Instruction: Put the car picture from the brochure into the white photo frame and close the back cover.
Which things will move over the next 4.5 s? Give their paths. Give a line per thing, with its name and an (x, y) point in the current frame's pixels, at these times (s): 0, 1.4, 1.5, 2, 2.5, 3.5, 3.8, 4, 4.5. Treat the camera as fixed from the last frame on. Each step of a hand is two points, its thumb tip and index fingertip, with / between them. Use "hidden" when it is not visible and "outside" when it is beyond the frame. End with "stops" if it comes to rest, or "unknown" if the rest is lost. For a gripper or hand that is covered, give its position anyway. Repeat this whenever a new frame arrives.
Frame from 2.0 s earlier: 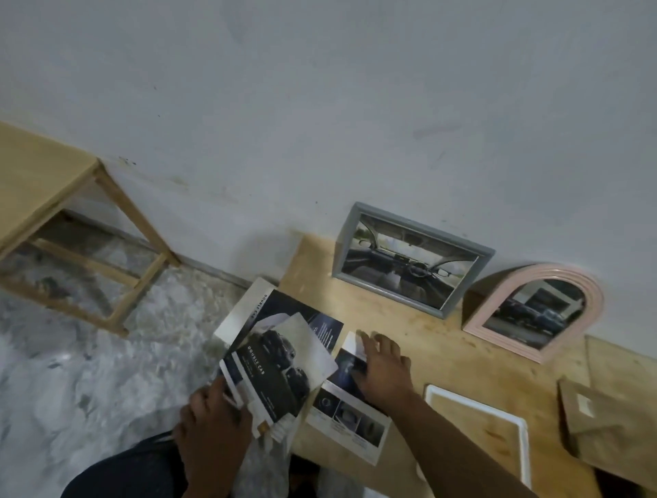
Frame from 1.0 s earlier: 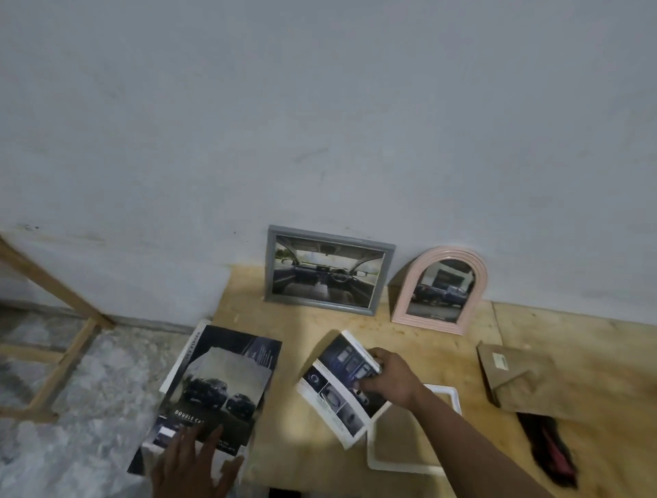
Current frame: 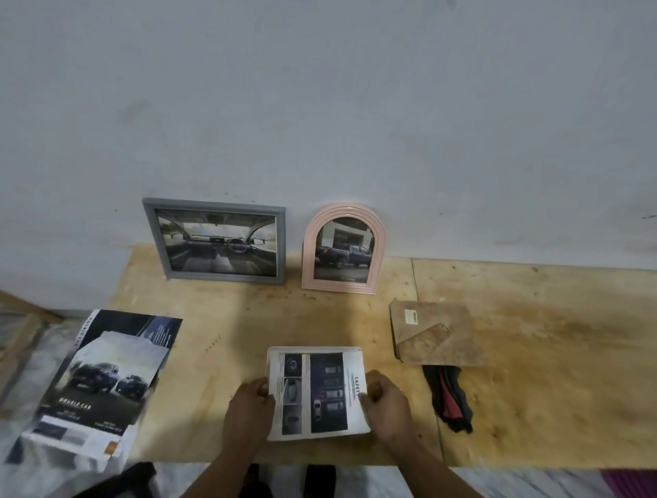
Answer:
brown frame back cover: (436, 333) (436, 333) (436, 333) (436, 330) (364, 364) (314, 387) stops
left hand: (267, 398)/(276, 385) (273, 416)/(263, 377) (272, 417)/(264, 377) (272, 423)/(269, 392) (265, 418)/(263, 393) (272, 414)/(268, 390) (272, 411)/(264, 387) (281, 412)/(270, 370) (298, 405)/(291, 363)
right hand: (363, 400)/(363, 394) (395, 347)/(401, 360) (436, 328)/(441, 333) (484, 354)/(479, 350) (410, 382)/(407, 387) (347, 409)/(357, 391) (344, 410)/(361, 391) (332, 397)/(347, 353) (344, 408)/(341, 358)

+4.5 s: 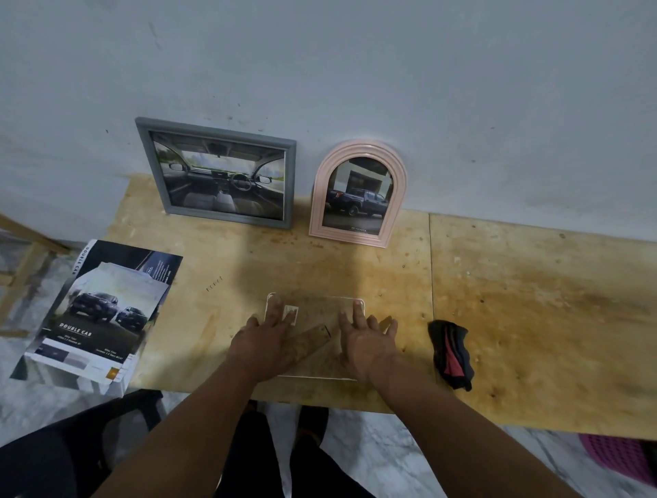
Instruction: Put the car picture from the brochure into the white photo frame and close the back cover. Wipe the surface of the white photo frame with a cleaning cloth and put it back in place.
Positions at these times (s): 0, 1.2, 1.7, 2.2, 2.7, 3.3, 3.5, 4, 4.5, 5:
white photo frame: (313, 337) (313, 337) (313, 337) (318, 335) (331, 322) (321, 329) (321, 332) (325, 341) stops
brown frame back cover: (313, 337) (311, 337) (312, 338) (317, 338) (332, 318) hidden hidden hidden hidden hidden
black and red cloth: (451, 353) (451, 353) (451, 353) (451, 353) (451, 353) (449, 341) (447, 347) (381, 351) (380, 371) (370, 379)
left hand: (297, 350)/(293, 309) (275, 364)/(291, 312) (281, 364)/(283, 322) (290, 391)/(292, 338) (290, 349)/(295, 328) (293, 351)/(295, 360) (300, 359)/(293, 361) (305, 345)/(296, 332) (279, 379)/(269, 365) (271, 388)/(259, 371)
right hand: (344, 357)/(345, 309) (359, 372)/(343, 311) (358, 370)/(343, 315) (355, 347)/(375, 337) (402, 318)/(388, 335) (443, 357)/(450, 347) (447, 351)/(436, 347) (382, 335)/(363, 340) (378, 365)/(363, 361) (371, 387)/(357, 367)

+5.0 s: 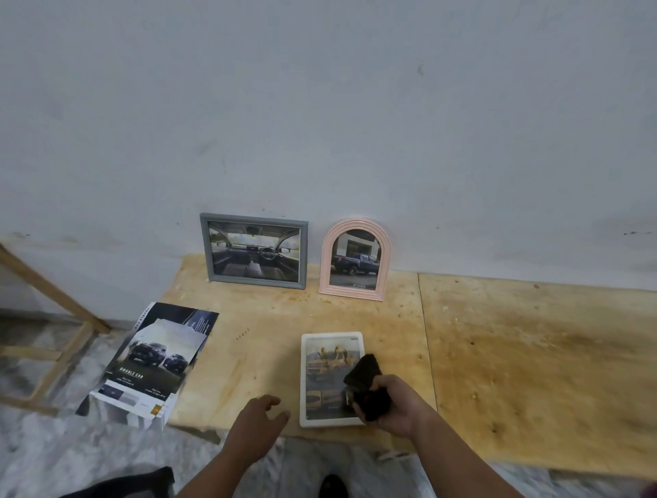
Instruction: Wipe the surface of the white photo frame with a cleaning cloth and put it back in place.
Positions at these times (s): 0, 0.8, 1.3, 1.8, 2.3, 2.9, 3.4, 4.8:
black and red cloth: (368, 387) (345, 455) (364, 459) (359, 382) (322, 342) (325, 369) (318, 371) (326, 354)
left hand: (289, 410)/(279, 400) (255, 478)/(255, 458) (293, 470)/(284, 428) (324, 423)/(308, 372) (323, 420)/(305, 367) stops
right hand: (370, 398)/(360, 388) (341, 476)/(339, 465) (372, 438)/(361, 456) (360, 366)/(351, 377) (323, 343)/(324, 339) (327, 366)/(327, 365) (319, 375)/(317, 367) (327, 354)/(327, 362)

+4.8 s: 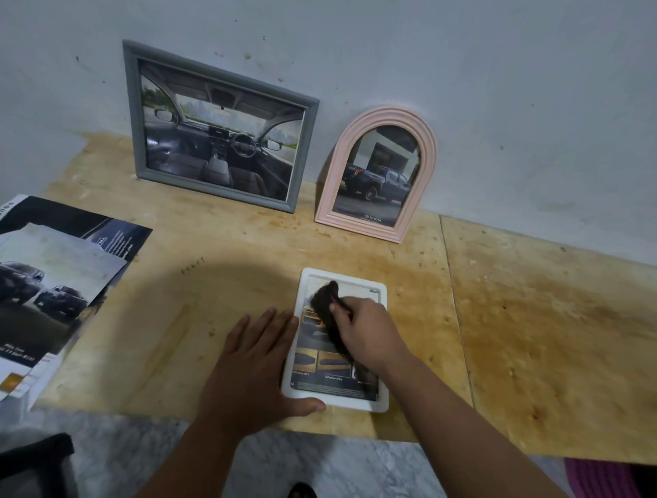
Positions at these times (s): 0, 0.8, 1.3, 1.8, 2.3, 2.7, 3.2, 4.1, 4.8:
black and red cloth: (328, 307) (333, 346) (337, 296) (331, 372) (315, 378) (315, 286) (313, 330) (307, 364) (331, 313)
right hand: (334, 306)/(330, 319) (339, 345)/(333, 346) (341, 292)/(337, 301) (335, 364)/(329, 371) (321, 377)/(317, 380) (317, 294)/(314, 286) (325, 328)/(320, 332) (317, 373)/(305, 350) (339, 313)/(335, 321)

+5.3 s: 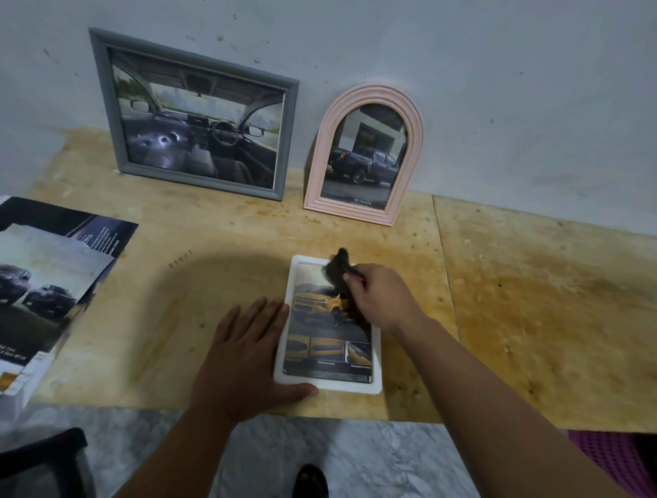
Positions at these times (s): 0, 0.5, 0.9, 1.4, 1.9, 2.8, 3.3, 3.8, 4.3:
black and red cloth: (340, 273) (343, 299) (338, 328) (356, 292) (344, 285) (299, 363) (341, 366) (302, 351) (317, 268)
right hand: (346, 274)/(342, 277) (351, 294)/(343, 298) (347, 329)/(342, 334) (363, 294)/(363, 294) (355, 287)/(352, 286) (306, 371)/(307, 384) (351, 371)/(361, 381) (307, 341)/(308, 356) (330, 280)/(323, 266)

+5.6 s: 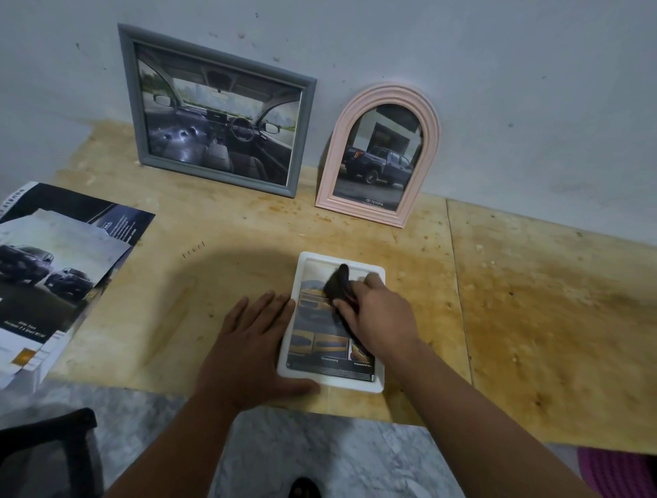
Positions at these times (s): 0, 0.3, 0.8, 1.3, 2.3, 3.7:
black and red cloth: (341, 290) (372, 269) (328, 308) (313, 316) (331, 304) (357, 338)
right hand: (339, 300)/(351, 295) (376, 278)/(378, 275) (331, 314)/(333, 321) (314, 323)/(311, 320) (340, 305)/(337, 315) (365, 340)/(372, 337)

